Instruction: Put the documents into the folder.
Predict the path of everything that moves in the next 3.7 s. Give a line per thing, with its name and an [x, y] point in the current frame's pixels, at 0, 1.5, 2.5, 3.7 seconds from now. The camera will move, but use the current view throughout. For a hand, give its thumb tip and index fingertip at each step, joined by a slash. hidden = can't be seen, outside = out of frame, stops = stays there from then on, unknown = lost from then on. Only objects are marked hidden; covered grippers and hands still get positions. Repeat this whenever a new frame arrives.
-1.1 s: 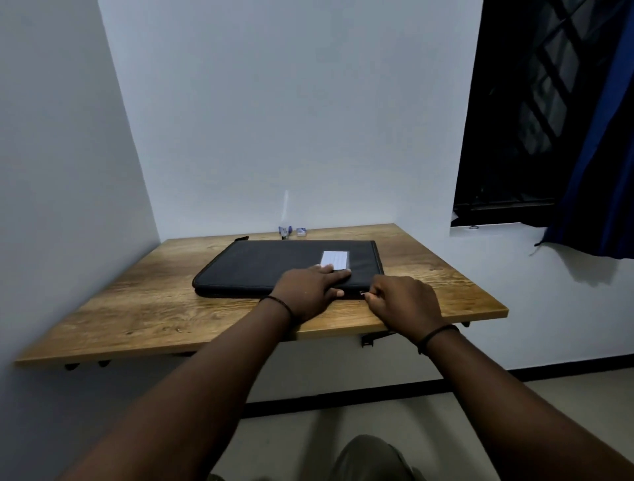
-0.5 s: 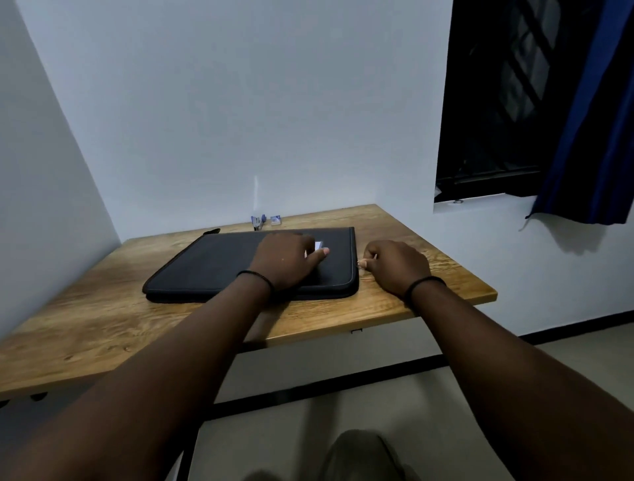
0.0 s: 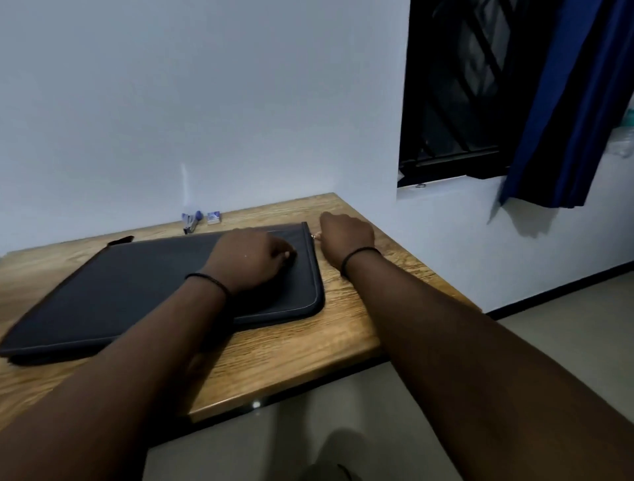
black zippered document folder: [180, 285] [241, 284] [289, 242] [284, 243]
left hand: [290, 247]/[296, 244] [195, 261]/[168, 272] [232, 235]/[207, 252] [226, 241]/[204, 252]
right hand: [329, 228]/[328, 224] [238, 263]/[264, 255] [252, 225]/[250, 213] [248, 225]/[247, 212]

